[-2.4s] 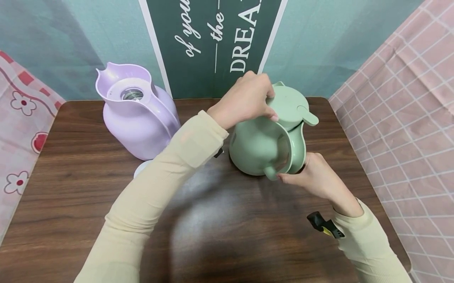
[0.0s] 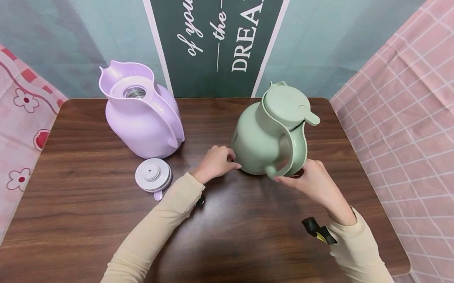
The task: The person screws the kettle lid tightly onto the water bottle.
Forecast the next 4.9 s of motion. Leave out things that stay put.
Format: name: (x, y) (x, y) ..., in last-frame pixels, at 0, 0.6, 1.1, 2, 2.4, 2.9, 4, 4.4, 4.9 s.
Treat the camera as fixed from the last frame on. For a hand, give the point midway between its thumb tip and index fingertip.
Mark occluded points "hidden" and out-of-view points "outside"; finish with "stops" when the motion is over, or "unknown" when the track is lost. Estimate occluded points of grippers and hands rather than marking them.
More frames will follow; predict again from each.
green thermos kettle with lid: (272, 133) (272, 132) (272, 132) (274, 125) (279, 120) (283, 114) (289, 104) stops
left hand: (242, 164) (244, 164) (242, 164) (246, 154) (251, 148) (256, 142) (265, 129) stops
right hand: (285, 177) (287, 176) (287, 176) (287, 166) (292, 157) (296, 149) (303, 136) (303, 134) (304, 132)

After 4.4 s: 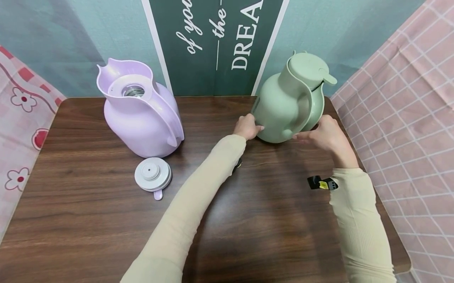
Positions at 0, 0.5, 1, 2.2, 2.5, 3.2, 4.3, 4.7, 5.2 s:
left hand: (265, 126) (265, 124) (265, 125) (259, 135) (255, 140) (246, 146) (216, 158) (197, 154) (180, 146)
right hand: (304, 132) (305, 131) (306, 131) (304, 135) (304, 135) (296, 151) (281, 161) (276, 165) (271, 168)

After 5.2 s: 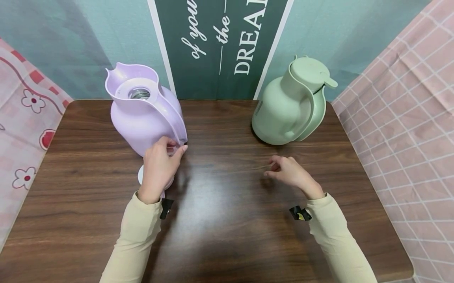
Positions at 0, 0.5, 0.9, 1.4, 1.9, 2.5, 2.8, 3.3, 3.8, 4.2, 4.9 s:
purple thermos kettle: (146, 113) (146, 113) (146, 113) (146, 113) (149, 113) (158, 112) (166, 110) (177, 111) (190, 109) (196, 109) (211, 119)
left hand: (183, 147) (183, 139) (184, 141) (184, 143) (186, 144) (195, 144) (201, 145) (206, 151) (215, 153) (219, 155) (227, 166)
right hand: (272, 170) (265, 172) (264, 173) (262, 172) (262, 172) (262, 171) (262, 172) (261, 173) (263, 169) (262, 159) (256, 153)

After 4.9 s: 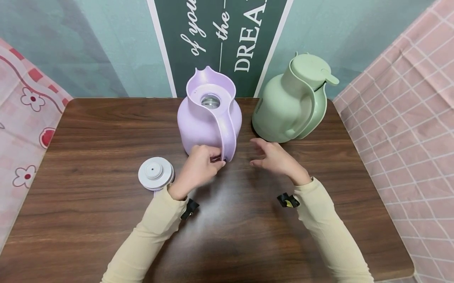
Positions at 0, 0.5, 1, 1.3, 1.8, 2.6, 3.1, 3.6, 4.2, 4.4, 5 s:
purple thermos kettle: (210, 118) (218, 125) (226, 132) (228, 134) stops
left hand: (226, 166) (231, 175) (234, 184) (236, 187) (236, 188) (233, 189) (235, 189) (230, 182) (216, 181) (211, 178) (181, 167)
right hand: (256, 152) (251, 145) (254, 150) (255, 152) (255, 154) (256, 160) (260, 166) (254, 176) (241, 184) (237, 185) (237, 184)

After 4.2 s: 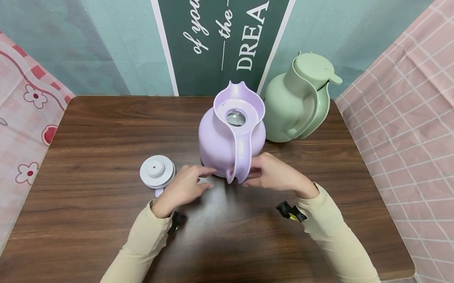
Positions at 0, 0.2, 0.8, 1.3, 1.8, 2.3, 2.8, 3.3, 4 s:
purple and white kettle lid: (157, 172) (157, 172) (157, 172) (157, 172) (157, 172) (164, 171) (164, 168) (166, 163) (165, 154)
left hand: (218, 179) (213, 176) (183, 164) (165, 161) (165, 167) (169, 170) (168, 168) (168, 163) (164, 154)

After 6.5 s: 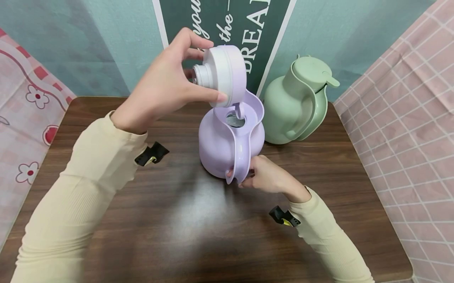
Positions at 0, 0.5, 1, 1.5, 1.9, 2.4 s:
purple and white kettle lid: (223, 76) (231, 84) (229, 86) (227, 87) (227, 85) (231, 83)
left hand: (223, 71) (228, 81) (231, 76) (231, 81) (232, 81) (240, 72)

